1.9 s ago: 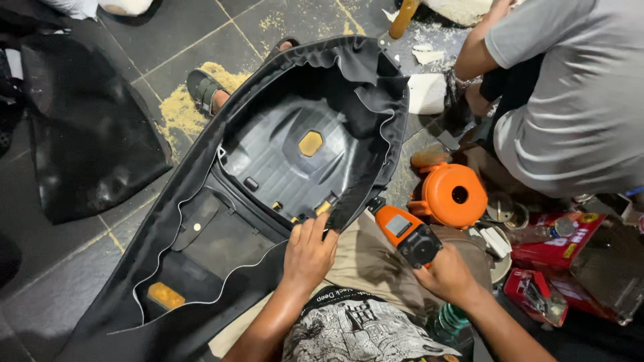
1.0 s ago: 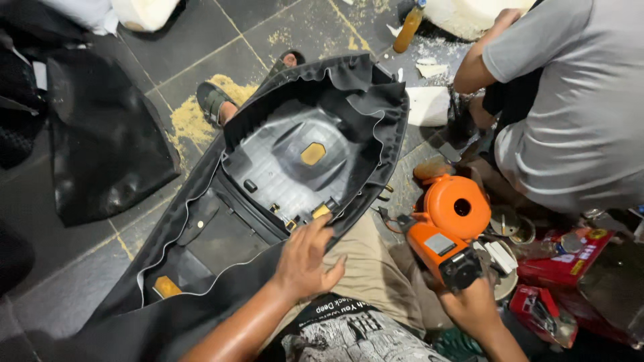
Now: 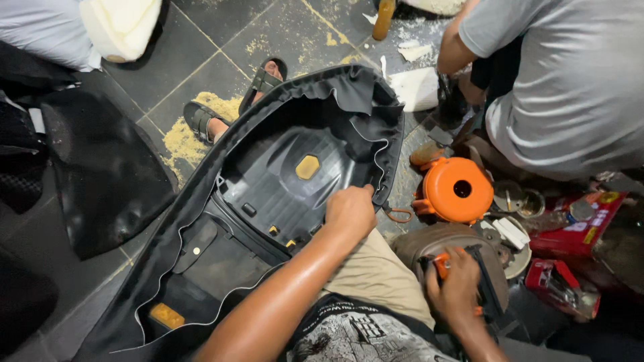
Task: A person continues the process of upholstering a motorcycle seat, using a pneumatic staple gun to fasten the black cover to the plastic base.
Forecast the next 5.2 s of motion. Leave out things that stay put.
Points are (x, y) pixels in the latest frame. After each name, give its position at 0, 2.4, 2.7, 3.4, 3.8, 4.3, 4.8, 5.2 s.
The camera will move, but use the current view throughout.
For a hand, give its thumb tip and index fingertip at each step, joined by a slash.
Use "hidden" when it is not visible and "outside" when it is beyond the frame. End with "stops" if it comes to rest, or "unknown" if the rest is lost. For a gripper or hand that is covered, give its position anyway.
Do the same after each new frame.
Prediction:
motorcycle seat with black cover: (252, 223) (246, 231) (248, 226) (259, 221) (253, 222) (248, 221) (249, 222) (236, 226)
orange-handled scissors: (395, 213) (395, 213) (395, 213) (393, 201) (409, 226) (429, 240) (419, 220) (409, 234)
left hand: (363, 217)/(366, 207) (303, 253)/(329, 231) (316, 260)/(333, 229) (338, 245)/(353, 222) (343, 241)/(349, 228) (340, 239)/(346, 229) (338, 240)/(344, 231) (328, 241)/(332, 238)
right hand: (433, 275)/(448, 253) (557, 355)/(548, 361) (467, 198)/(460, 190) (392, 212)/(397, 204) (408, 239)/(405, 222) (380, 231)/(386, 223) (371, 221)/(381, 223) (356, 222)/(357, 225)

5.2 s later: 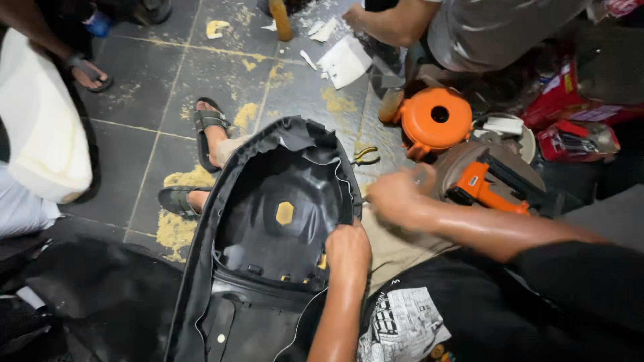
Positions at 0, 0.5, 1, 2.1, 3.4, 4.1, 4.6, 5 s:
motorcycle seat with black cover: (267, 274) (273, 277) (280, 257) (274, 268) (317, 258) (344, 335) (341, 353) (339, 321)
orange-handled scissors: (420, 179) (397, 177) (403, 176) stops
yellow-handled pliers: (364, 157) (364, 157) (362, 154) (387, 194) (380, 150) stops
left hand: (355, 233)/(356, 228) (356, 242)/(358, 221) (367, 245)/(363, 211) (370, 239)/(362, 218) (275, 307)/(261, 299) (401, 299)/(396, 311) (398, 300)/(389, 261) (405, 216)/(372, 246)
right hand: (369, 199)/(371, 201) (384, 185)/(386, 184) (367, 158)/(358, 148) (403, 188)/(414, 208) (409, 254)/(399, 249) (405, 239)/(415, 218) (408, 248)/(408, 242) (404, 199)/(397, 201)

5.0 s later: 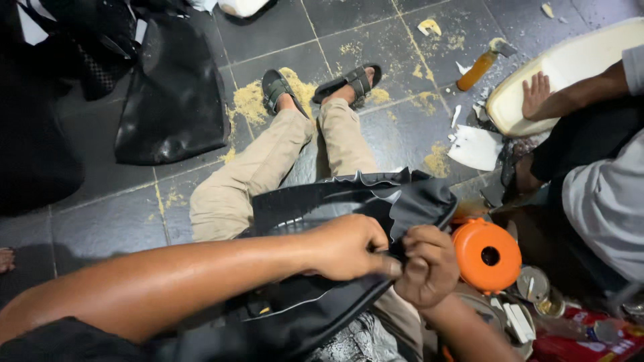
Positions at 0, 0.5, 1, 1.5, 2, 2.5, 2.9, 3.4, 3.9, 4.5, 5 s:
motorcycle seat with black cover: (287, 271) (292, 248) (284, 261) (269, 199) (267, 207) (273, 203) (276, 195) (274, 203) (269, 198) (261, 204) (262, 205)
orange pneumatic staple gun: (463, 334) (463, 334) (463, 334) (463, 334) (462, 331) (465, 329) (401, 295) (404, 293) (443, 315) (425, 302) (420, 286)
left hand: (403, 276)/(362, 263) (376, 237)/(362, 239) (345, 275)/(361, 246) (352, 252)/(380, 221) (362, 261)/(353, 257) (359, 268)/(354, 264) (359, 269)/(352, 262) (356, 276)/(371, 261) (359, 269)/(378, 251) (376, 253)/(373, 244) (358, 261)/(371, 241)
right hand: (422, 265)/(413, 261) (374, 280)/(385, 245) (376, 251)/(379, 241) (397, 229)/(393, 218) (439, 315)/(465, 305) (448, 344)/(457, 340) (398, 324)/(401, 307) (404, 325)/(411, 332) (437, 360)/outside (435, 344)/(443, 357) (425, 321)/(432, 335)

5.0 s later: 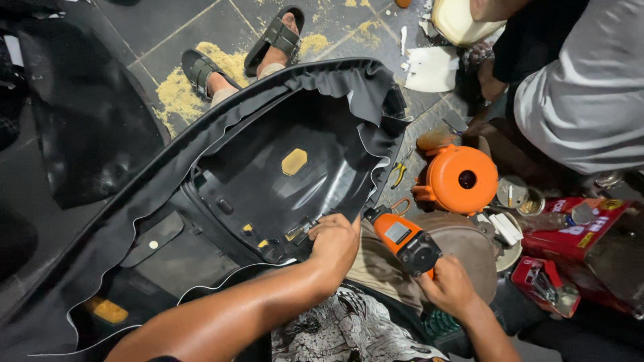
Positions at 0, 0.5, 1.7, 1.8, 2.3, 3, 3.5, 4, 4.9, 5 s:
motorcycle seat with black cover: (223, 216) (232, 219) (229, 202) (229, 205) (233, 209) (224, 211) (222, 210) (229, 206) (238, 211) (237, 213)
orange pneumatic staple gun: (406, 242) (401, 236) (407, 250) (402, 248) (396, 239) (433, 255) (453, 248) (444, 262) (446, 279) (446, 279)
left hand: (341, 238)/(348, 213) (353, 250)/(338, 232) (345, 231)/(352, 227) (357, 229)/(347, 234) (325, 261)/(333, 259) (315, 247)/(325, 242) (314, 245)/(328, 245) (325, 253)/(342, 240) (332, 256)/(334, 249) (331, 257)/(333, 250)
right hand: (418, 275)/(428, 284) (412, 267)/(429, 269) (414, 287)/(429, 296) (411, 285)/(428, 294) (407, 276)/(419, 276) (437, 291)/(438, 298) (458, 287)/(467, 296) (429, 277)/(459, 267) (382, 231)/(376, 226) (389, 232)/(379, 224)

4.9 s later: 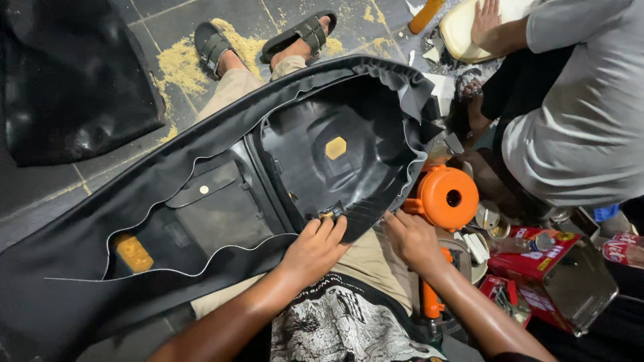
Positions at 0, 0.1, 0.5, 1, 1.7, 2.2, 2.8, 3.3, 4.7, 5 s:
motorcycle seat with black cover: (252, 191) (251, 193) (255, 187) (247, 189) (261, 186) (288, 167) (280, 146) (270, 148) (262, 162) (261, 162)
orange pneumatic staple gun: (435, 287) (435, 287) (435, 287) (435, 287) (435, 287) (435, 287) (443, 260) (401, 190) (396, 187) (386, 188)
left hand: (347, 247)/(348, 241) (347, 247)/(347, 242) (315, 261)/(326, 240) (330, 252)/(312, 243) (330, 233)/(330, 231) (361, 212)/(365, 209) (360, 172)/(352, 177) (346, 168)/(343, 179) (337, 173)/(339, 178) (337, 171)/(337, 179)
right hand: (390, 230)/(385, 225) (396, 232)/(387, 224) (389, 230)/(385, 208) (367, 233)/(375, 198) (367, 199)/(368, 199) (447, 207)/(450, 207) (437, 288)/(460, 267) (415, 221)/(421, 234) (407, 216)/(411, 236) (400, 217)/(410, 230)

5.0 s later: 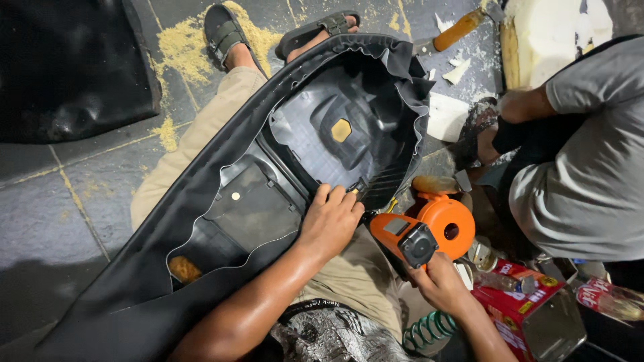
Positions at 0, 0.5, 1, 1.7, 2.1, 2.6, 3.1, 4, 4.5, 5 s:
motorcycle seat with black cover: (274, 191) (274, 189) (270, 194) (268, 204) (296, 211) (331, 230) (270, 225) (275, 223) (332, 247) (312, 193)
orange pneumatic staple gun: (404, 239) (408, 240) (386, 244) (438, 304) (459, 341) stops
left hand: (355, 212)/(353, 220) (346, 221)/(348, 225) (344, 223)/(345, 227) (327, 243)/(300, 221) (369, 265)/(347, 255) (305, 209)/(310, 231) (214, 196)/(227, 207) (223, 196)/(224, 183) (346, 218)/(333, 232) (359, 209)/(341, 211)
right hand: (411, 267)/(419, 280) (412, 268)/(424, 284) (390, 271)/(404, 279) (416, 315)/(440, 299) (419, 216)/(426, 195) (338, 153)/(356, 162) (246, 139)/(235, 133) (194, 320)/(206, 285) (379, 209)/(391, 201) (377, 174)/(376, 173)

